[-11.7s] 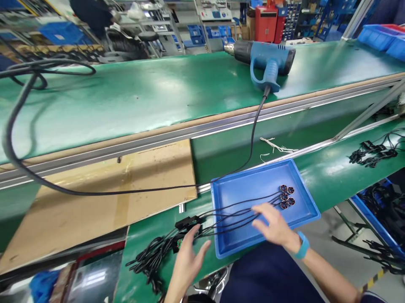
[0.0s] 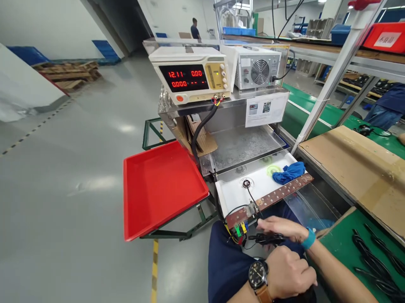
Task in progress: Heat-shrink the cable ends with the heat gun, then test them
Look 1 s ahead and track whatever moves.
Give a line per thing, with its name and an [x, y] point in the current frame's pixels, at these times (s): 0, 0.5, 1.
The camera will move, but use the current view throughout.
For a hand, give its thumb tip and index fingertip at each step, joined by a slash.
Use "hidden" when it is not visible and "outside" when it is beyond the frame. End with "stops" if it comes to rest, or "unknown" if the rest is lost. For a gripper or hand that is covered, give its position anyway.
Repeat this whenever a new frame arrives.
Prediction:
black cable with round connector: [265, 236] [262, 231] [256, 229]
left hand: [320, 284]/[303, 280] [298, 279]/[297, 277] [249, 239]/[253, 237]

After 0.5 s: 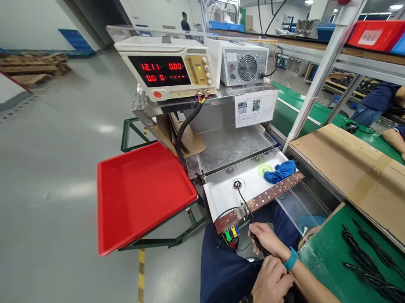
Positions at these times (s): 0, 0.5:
left hand: [291, 282]/[290, 279] [241, 243]/[245, 239]

